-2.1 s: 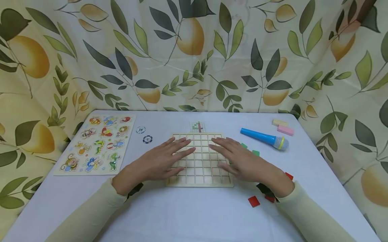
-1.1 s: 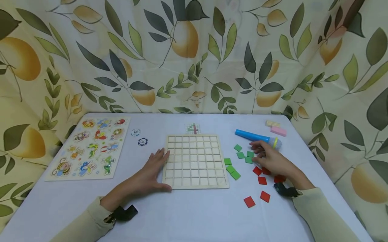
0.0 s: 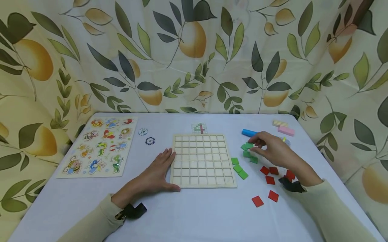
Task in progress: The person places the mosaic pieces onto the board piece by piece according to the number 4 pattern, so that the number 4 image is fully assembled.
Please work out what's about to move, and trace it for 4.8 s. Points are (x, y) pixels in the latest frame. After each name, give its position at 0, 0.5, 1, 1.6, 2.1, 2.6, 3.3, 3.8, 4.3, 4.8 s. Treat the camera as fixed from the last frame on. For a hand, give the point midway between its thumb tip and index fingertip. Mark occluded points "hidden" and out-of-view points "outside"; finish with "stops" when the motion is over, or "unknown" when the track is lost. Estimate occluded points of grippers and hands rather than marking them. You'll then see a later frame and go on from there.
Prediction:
green square mosaic tile: (249, 145) (210, 141) (205, 138) stops
light green square mosaic tile: (235, 161) (235, 161) (235, 161) (235, 161) (235, 161) (235, 161) (235, 160) (215, 147) (200, 144) (199, 144)
right hand: (255, 148) (217, 141) (213, 139) (220, 137) (246, 154) (243, 160) (243, 161) (223, 148) (207, 144) (207, 144)

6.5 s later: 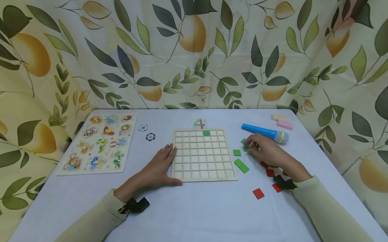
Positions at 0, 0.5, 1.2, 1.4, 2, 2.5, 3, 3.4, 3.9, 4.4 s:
green square mosaic tile: hidden (254, 151) (254, 150) (254, 147) (224, 138) (202, 139) stops
right hand: (251, 149) (257, 147) (261, 150) (261, 148) (232, 140) (208, 140) (207, 139) (233, 134) (247, 143) (244, 151)

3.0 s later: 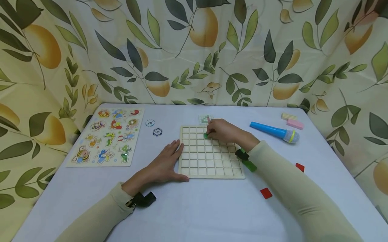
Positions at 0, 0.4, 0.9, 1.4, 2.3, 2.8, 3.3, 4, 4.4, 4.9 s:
light green square mosaic tile: (245, 151) (245, 151) (245, 151) (245, 151) (244, 145) (218, 141) (203, 142) stops
right hand: (215, 136) (242, 132) (256, 142) (253, 150) (251, 146) (226, 142) (209, 143) (208, 144) (205, 142) (251, 143)

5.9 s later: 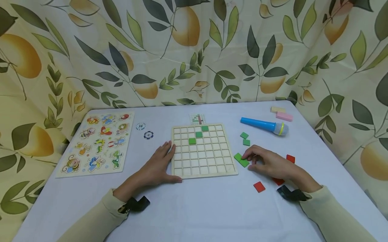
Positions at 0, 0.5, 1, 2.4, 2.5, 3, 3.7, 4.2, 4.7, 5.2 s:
light green square mosaic tile: (244, 163) (244, 164) (243, 160) (183, 148) stops
green square mosaic tile: (246, 143) (246, 143) (246, 143) (246, 143) (246, 143) (246, 143) (246, 143) (247, 142) (246, 143) (230, 145)
right hand: (252, 163) (252, 164) (252, 161) (193, 150) (193, 150) (219, 136) (255, 137) (254, 142) (254, 143) (238, 146)

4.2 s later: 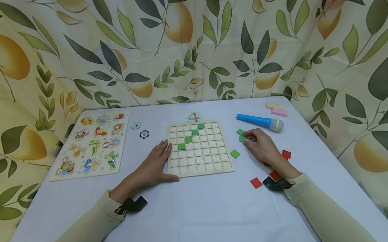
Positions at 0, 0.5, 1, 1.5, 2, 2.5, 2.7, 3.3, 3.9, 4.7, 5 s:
green square mosaic tile: (243, 138) (243, 139) (227, 142) (187, 153) (181, 153) stops
light green square mosaic tile: (235, 154) (235, 154) (235, 154) (235, 154) (235, 154) (235, 154) (235, 154) (235, 154) (235, 154) (225, 149) (205, 150)
right hand: (250, 139) (251, 140) (234, 143) (193, 154) (188, 155) (194, 150) (222, 137) (242, 147) (241, 152) (233, 150) (213, 152)

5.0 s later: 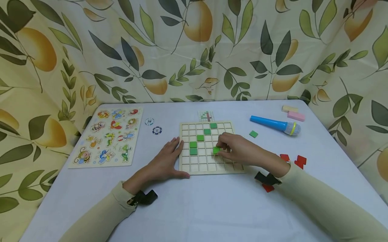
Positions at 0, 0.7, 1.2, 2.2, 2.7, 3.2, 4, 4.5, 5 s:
light green square mosaic tile: (216, 150) (201, 150) stops
green square mosaic tile: (253, 134) (253, 134) (253, 134) (254, 133) (250, 131) (223, 144) (209, 150) stops
right hand: (225, 153) (207, 151) (249, 121) (261, 133) (256, 133) (230, 147) (216, 153) (244, 139) (313, 150)

